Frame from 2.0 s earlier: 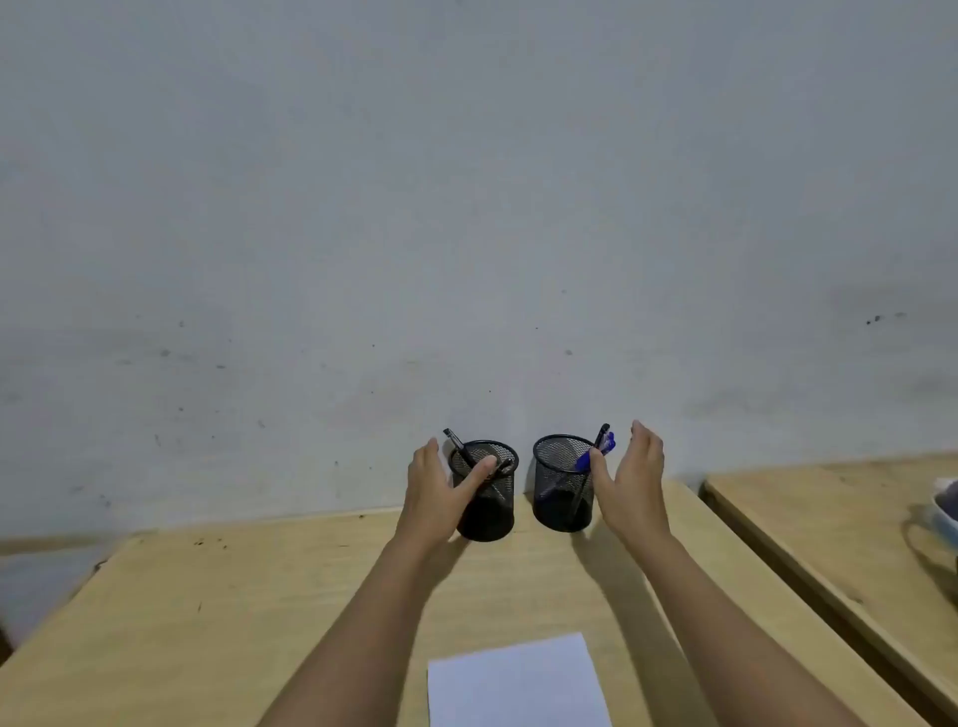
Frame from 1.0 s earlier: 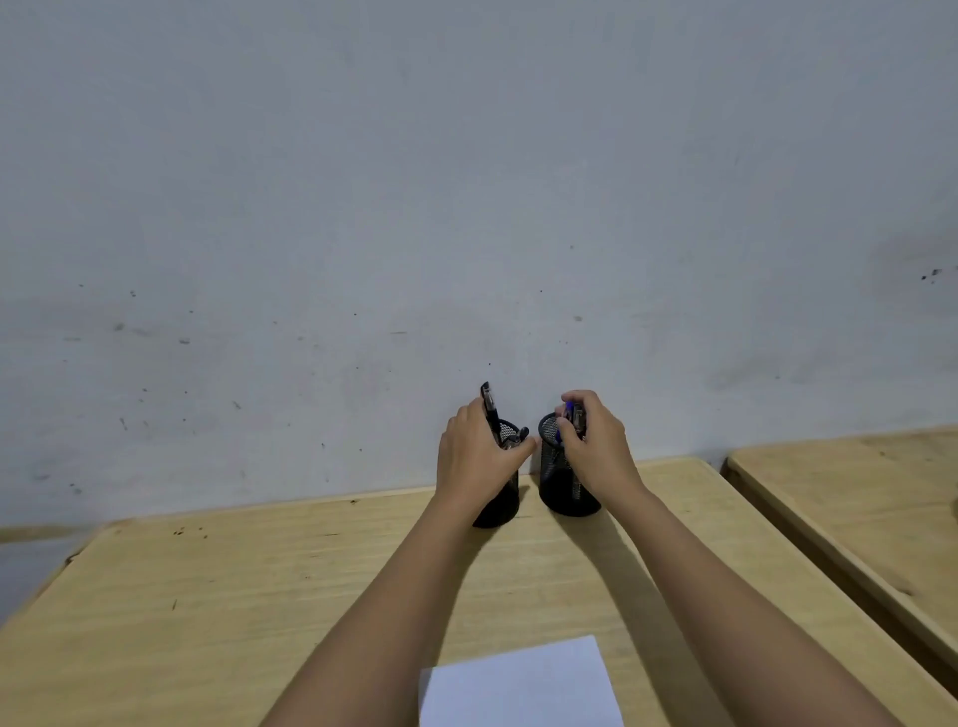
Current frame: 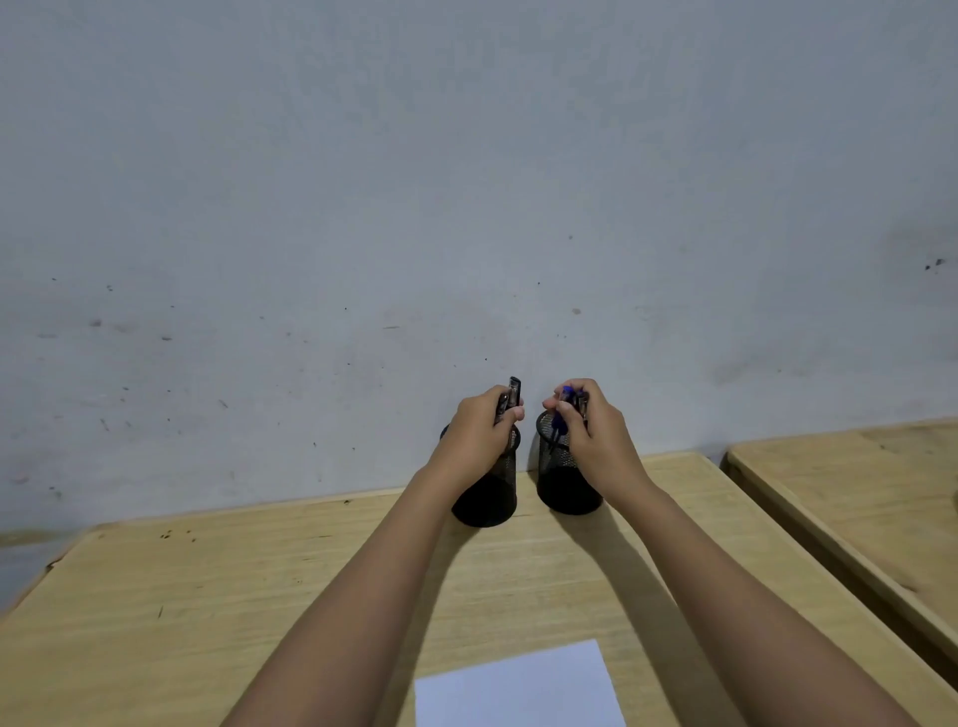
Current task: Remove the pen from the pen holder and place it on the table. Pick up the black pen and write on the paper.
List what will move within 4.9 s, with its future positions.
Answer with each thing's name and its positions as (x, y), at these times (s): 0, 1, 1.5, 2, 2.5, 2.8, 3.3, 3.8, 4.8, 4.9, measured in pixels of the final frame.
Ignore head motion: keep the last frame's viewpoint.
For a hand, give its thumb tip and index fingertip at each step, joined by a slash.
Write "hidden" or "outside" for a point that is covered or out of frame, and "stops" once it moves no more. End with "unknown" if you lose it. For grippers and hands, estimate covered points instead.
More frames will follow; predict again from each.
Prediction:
black gel pen: hidden hidden (481, 562) (424, 565) (407, 512) (430, 516) (454, 537) (544, 535) (505, 585) (506, 582)
bunch of mostly blue pens: (569, 412) (572, 547) (586, 547) (607, 545) stops
clear and black pen cap: hidden hidden hidden hidden hidden (328, 656) (336, 654) (312, 699) outside outside
left hand: (523, 403)/(522, 403) (484, 552)/(486, 539) (493, 582)/(476, 519) (376, 634)/(322, 561) (375, 632)/(319, 563) (410, 598)/(399, 558) (381, 584)/(398, 596) (344, 645)/(358, 630) outside/(430, 635) outside/(429, 635)
right hand: (560, 398)/(554, 394) (529, 569)/(524, 559) (523, 588)/(518, 528) (439, 561)/(434, 548) (423, 523)/(417, 519) (418, 525)/(429, 519) (438, 538)/(448, 541) (529, 523)/(551, 532) (436, 602)/(450, 587) (437, 601)/(452, 585)

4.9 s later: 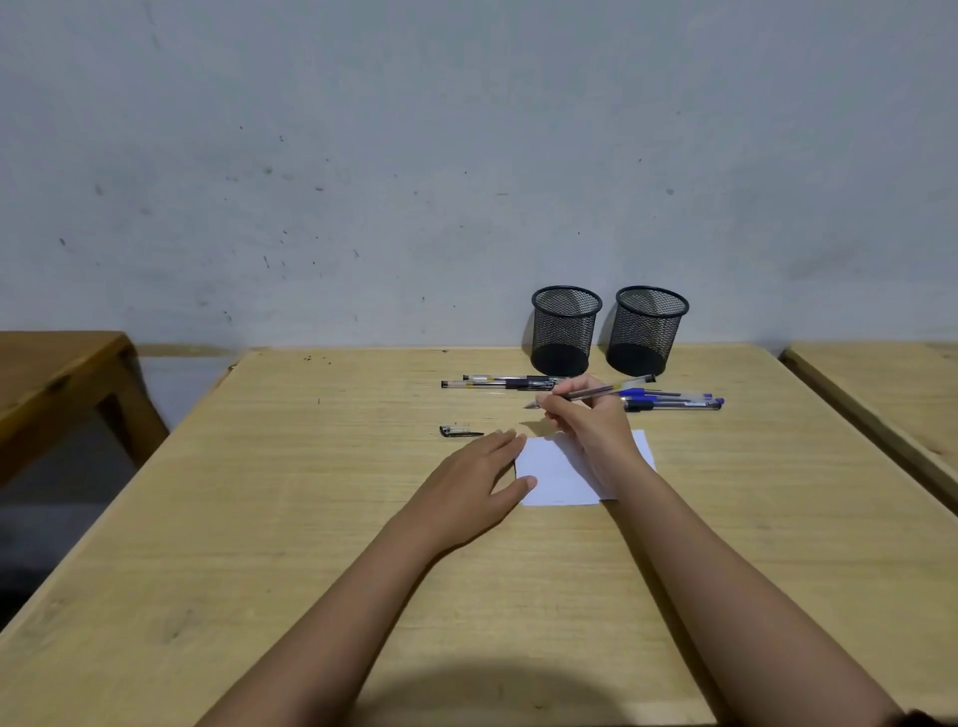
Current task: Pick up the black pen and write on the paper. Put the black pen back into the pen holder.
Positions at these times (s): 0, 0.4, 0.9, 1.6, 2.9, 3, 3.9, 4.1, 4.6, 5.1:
black gel pen: (591, 391) (584, 396) (557, 404) (554, 398) (569, 395) (579, 398) (634, 370) (633, 368) (611, 373) (641, 370)
clear and black pen cap: (460, 432) (460, 432) (460, 432) (460, 432) (460, 432) (460, 432) (465, 425) (500, 402) (526, 396) (565, 386)
left hand: (534, 475)/(526, 426) (534, 480)/(520, 426) (528, 490)/(504, 435) (531, 479)/(506, 426) (532, 478)/(506, 423) (532, 477)/(506, 423) (459, 423)/(460, 420) (494, 412)/(497, 400) (517, 402)/(517, 387) (543, 388)/(547, 377)
right hand: (536, 400)/(547, 391) (526, 406)/(549, 401) (515, 437)/(542, 425) (516, 430)/(533, 417) (524, 415)/(548, 410) (525, 407)/(550, 405) (574, 376)/(578, 365) (568, 372)/(576, 362) (549, 384)/(557, 376) (576, 382)/(578, 368)

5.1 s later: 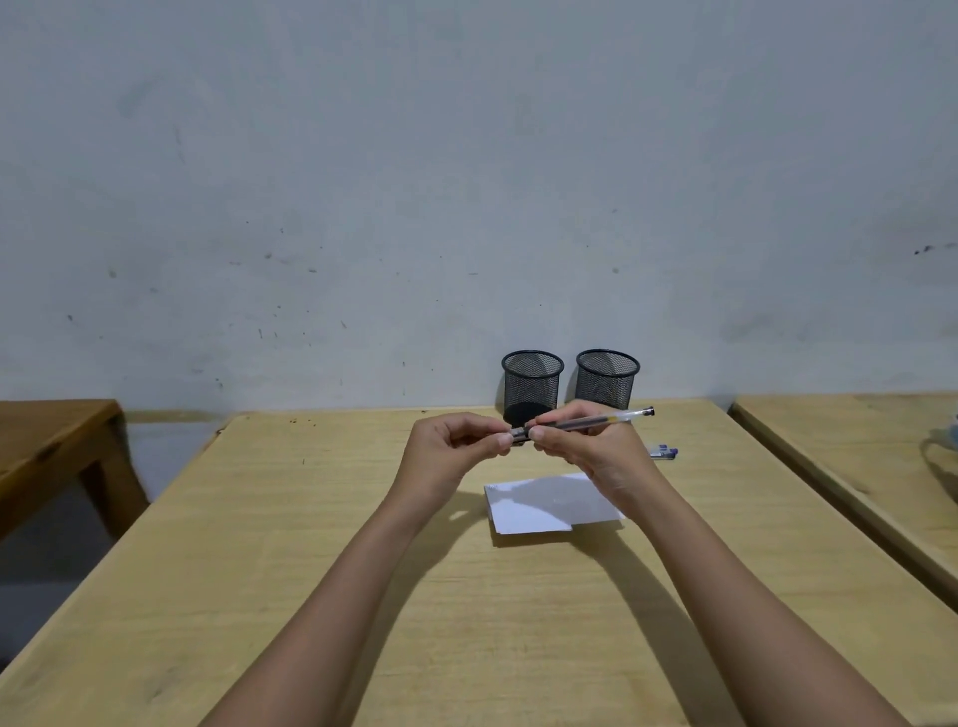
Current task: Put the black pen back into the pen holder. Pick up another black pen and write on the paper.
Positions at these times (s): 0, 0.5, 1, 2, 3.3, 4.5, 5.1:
black gel pen: (579, 423) (545, 388) (577, 328) (536, 381) stops
black gel pen: (475, 442) (475, 442) (475, 442) (475, 442) (532, 389) (599, 412) (562, 425)
clear and black pen cap: (515, 436) (512, 354) hidden hidden hidden hidden hidden
clear and black pen cap: hidden hidden hidden hidden (489, 418) (460, 478) (461, 473)
left hand: (508, 442)/(511, 432) (513, 351)/(508, 335) (541, 387)/(521, 359) (462, 427)/(442, 402) (492, 430)/(492, 423) (453, 470)/(454, 473) (486, 461)/(477, 447)
right hand: (533, 435)/(536, 423) (555, 419)/(552, 398) (559, 339)/(564, 334) (549, 389)/(548, 381) (509, 402)/(517, 391) (554, 415)/(573, 416) (512, 436)/(519, 434)

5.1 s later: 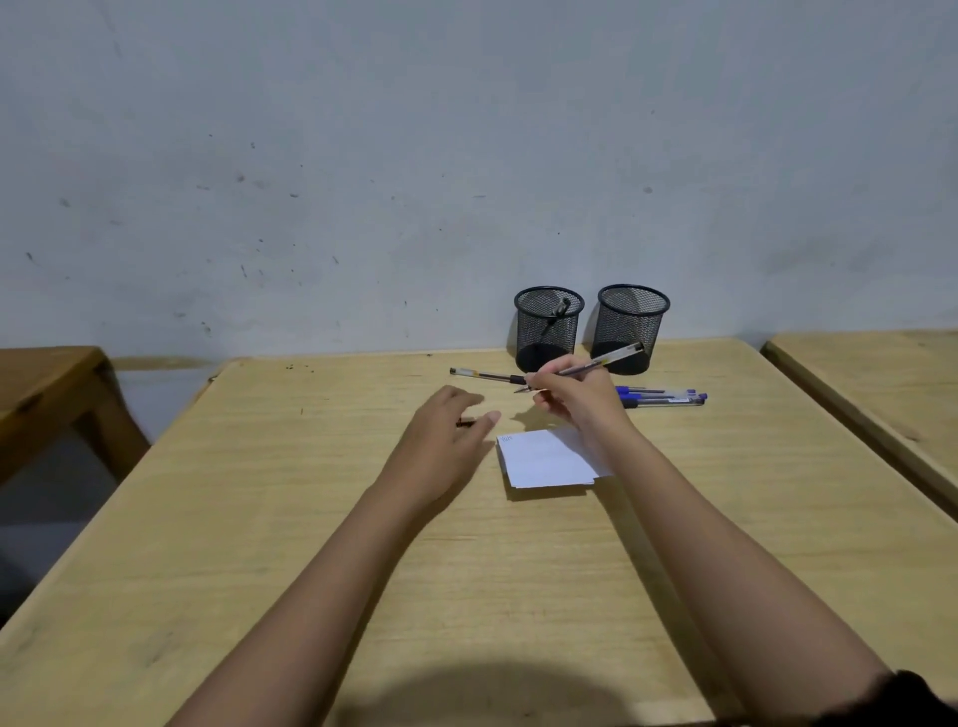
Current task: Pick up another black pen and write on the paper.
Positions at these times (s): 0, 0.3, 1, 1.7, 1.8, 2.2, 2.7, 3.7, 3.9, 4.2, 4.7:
black gel pen: (581, 369) (578, 383) (562, 388) (567, 395) (564, 395) (556, 394) (555, 396) (572, 398) (568, 394) (584, 361) (595, 356)
left hand: (497, 410)/(486, 394) (522, 474)/(504, 421) (521, 488)/(504, 429) (519, 488)/(500, 430) (519, 488)/(500, 431) (519, 488)/(501, 434) (518, 487)/(501, 433) (519, 486)/(501, 429) (520, 487)/(503, 426) (517, 468)/(498, 412) (466, 415)/(465, 412)
right hand: (526, 382)/(534, 379) (519, 397)/(533, 391) (516, 421)/(534, 414) (517, 426)/(537, 421) (517, 427)/(538, 421) (510, 427)/(533, 420) (512, 427)/(533, 420) (519, 416)/(540, 413) (511, 393)/(527, 390) (537, 376)/(540, 360) (548, 374)/(553, 361)

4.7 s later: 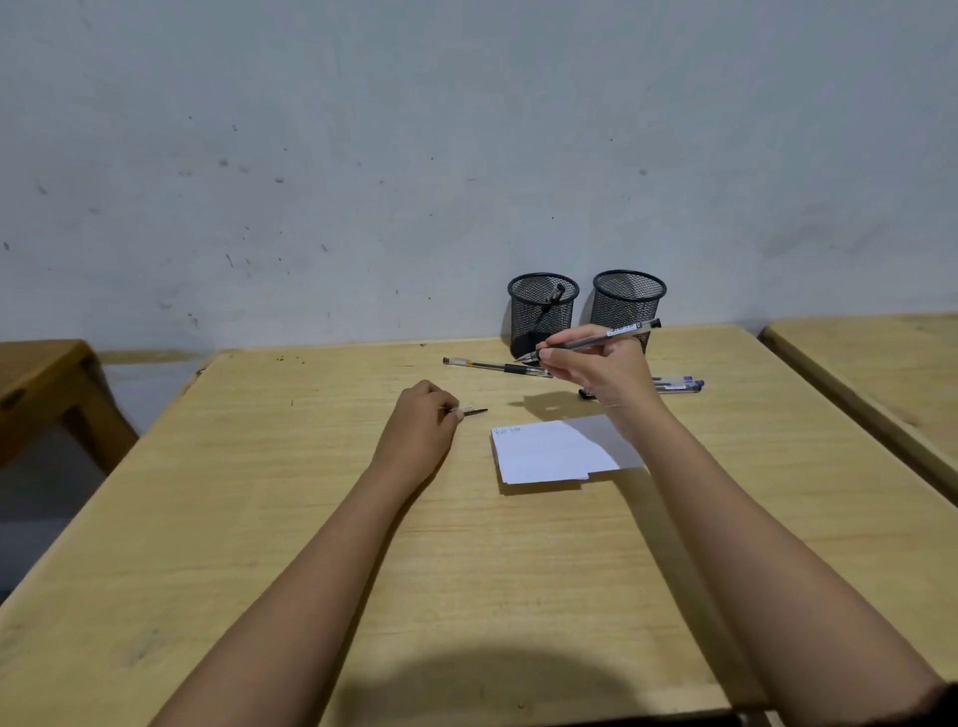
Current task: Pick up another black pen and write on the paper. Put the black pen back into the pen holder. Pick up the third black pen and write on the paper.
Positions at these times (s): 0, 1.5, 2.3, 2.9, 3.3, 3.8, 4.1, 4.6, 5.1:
black gel pen: (590, 342) (604, 288) (631, 245) (574, 283) (554, 300) stops
black gel pen: (495, 367) (495, 367) (495, 367) (495, 367) (495, 367) (489, 365) (486, 355) (564, 316) (635, 323)
clear and black pen cap: (467, 412) (535, 277) hidden hidden hidden hidden hidden hidden hidden
clear and black pen cap: hidden hidden hidden hidden hidden hidden hidden (518, 345) (465, 350)
left hand: (460, 405)/(459, 402) (534, 277)/(532, 262) (540, 318)/(510, 284) (555, 317)/(518, 276) (502, 363)/(465, 326) (471, 407)/(438, 370) (470, 406)/(438, 370) (516, 356)/(517, 346) (465, 362)/(471, 354)
right hand: (541, 362)/(547, 348) (607, 297)/(606, 281) (615, 243)/(620, 241) (560, 286)/(566, 286) (573, 321)/(570, 309) (501, 368)/(499, 377) (507, 363)/(492, 358) (530, 336)/(544, 324) (600, 328)/(606, 324)

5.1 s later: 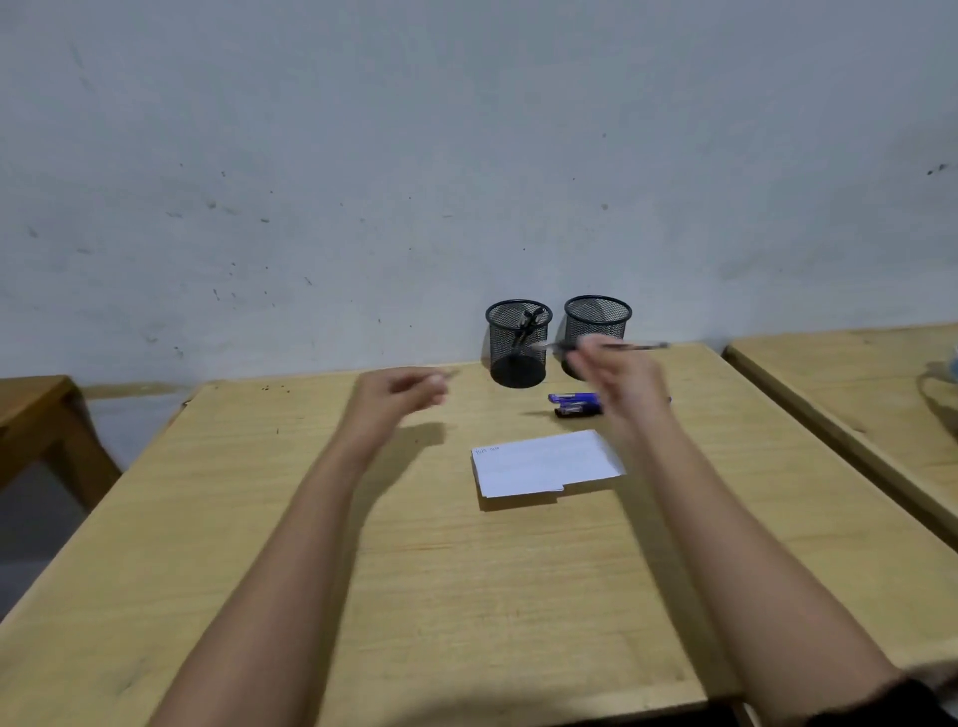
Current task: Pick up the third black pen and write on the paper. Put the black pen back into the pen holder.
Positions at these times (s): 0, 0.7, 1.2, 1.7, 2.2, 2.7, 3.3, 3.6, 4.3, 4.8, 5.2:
black gel pen: (602, 346) (568, 378) (551, 391) (543, 398) (541, 403) (538, 403) (540, 402) (540, 402) (551, 402) (559, 376) (570, 371)
clear and black pen cap: (445, 376) (453, 431) (446, 432) (446, 432) (446, 432) (446, 432) (446, 432) (446, 432) (446, 432) (447, 431) (468, 410)
left hand: (446, 387)/(451, 380) (456, 429)/(455, 419) (506, 472)/(490, 428) (503, 486)/(483, 434) (503, 485)/(482, 433) (502, 485)/(482, 433) (502, 485)/(482, 433) (503, 485)/(482, 433) (504, 483)/(485, 429) (443, 438)/(437, 422) (476, 417)/(477, 411)
right hand: (570, 352)/(574, 348) (534, 382)/(529, 379) (502, 410)/(514, 401) (500, 430)/(524, 420) (501, 434)/(522, 426) (500, 437)/(519, 426) (502, 436)/(527, 425) (503, 435)/(527, 425) (495, 405)/(517, 401) (519, 380)/(518, 368) (529, 380)/(528, 370)

